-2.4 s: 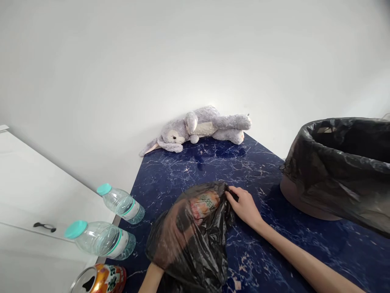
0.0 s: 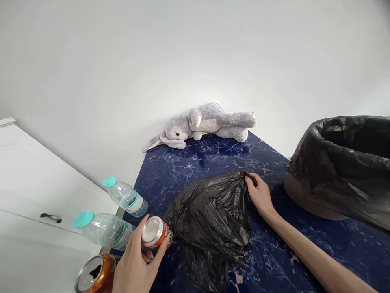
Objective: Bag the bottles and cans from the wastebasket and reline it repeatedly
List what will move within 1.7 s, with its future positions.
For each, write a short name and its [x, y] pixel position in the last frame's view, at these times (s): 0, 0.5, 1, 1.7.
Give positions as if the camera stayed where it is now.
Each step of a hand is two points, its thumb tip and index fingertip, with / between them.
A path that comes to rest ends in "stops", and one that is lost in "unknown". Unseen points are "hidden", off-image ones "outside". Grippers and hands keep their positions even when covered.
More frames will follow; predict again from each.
orange soda can: [157, 234] [155, 234] [149, 235] [148, 222]
left hand: [164, 238]/[148, 220] [167, 238]/[144, 221] [150, 231]/[131, 226] [155, 220]/[135, 208]

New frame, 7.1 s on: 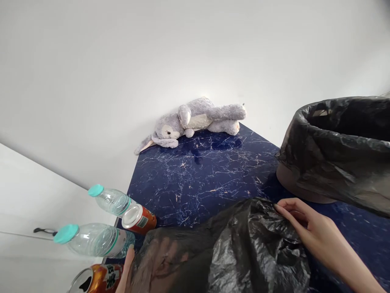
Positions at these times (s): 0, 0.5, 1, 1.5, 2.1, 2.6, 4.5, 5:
black plastic bag: [232, 252] [235, 253] [254, 247] [246, 244] [224, 241] [219, 234] [221, 230] [222, 221]
right hand: [276, 208]/[276, 208] [278, 215]/[272, 214] [297, 196]/[289, 191] [290, 233]/[277, 198] [247, 231]/[244, 202] [237, 209]/[232, 190] [285, 265]/[263, 237] [272, 215]/[260, 211]

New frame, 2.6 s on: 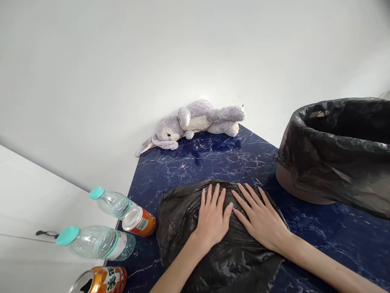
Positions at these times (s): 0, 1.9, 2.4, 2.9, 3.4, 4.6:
black plastic bag: [219, 236] [221, 232] [222, 222] [224, 223] [218, 218] [215, 223]
right hand: [237, 210]/[232, 191] [285, 266]/[263, 238] [272, 217]/[260, 212] [240, 226]/[231, 201] [233, 224]/[225, 199] [238, 225]/[228, 201]

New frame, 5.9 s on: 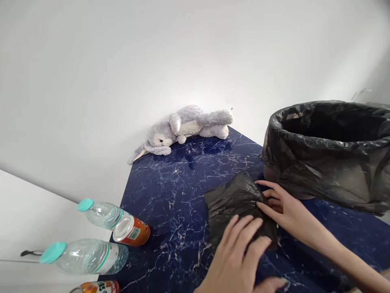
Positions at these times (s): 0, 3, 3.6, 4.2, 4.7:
black plastic bag: [239, 210] [224, 171] [224, 169] [232, 154] [233, 155]
left hand: [281, 281]/[268, 235] [276, 285]/outside [277, 290]/[277, 292] [276, 290]/outside [273, 288]/outside
right hand: [257, 201]/[255, 184] [216, 181]/[213, 172] [209, 183]/[208, 173] [222, 167]/[220, 159] [216, 182]/[221, 168]

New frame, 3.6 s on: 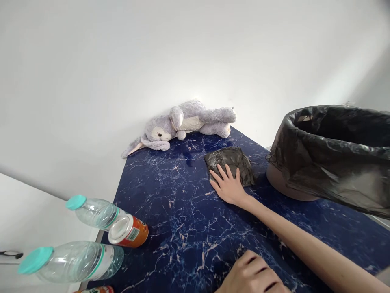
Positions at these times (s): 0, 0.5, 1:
black plastic bag: [230, 167] [237, 152] [239, 153]
right hand: [211, 181]/[210, 170] [224, 165]/[222, 157] [221, 180]/[224, 166]

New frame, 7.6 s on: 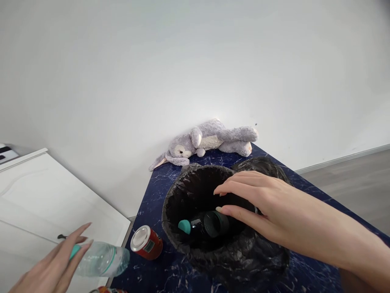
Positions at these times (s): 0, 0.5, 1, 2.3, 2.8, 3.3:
orange soda can: [105, 291] hidden hidden hidden hidden [157, 207]
right hand: [223, 211]/[214, 196] [224, 205]/[214, 193] [234, 194]/[221, 182] [232, 211]/[218, 201] [236, 215]/[220, 203] [232, 213]/[217, 199]

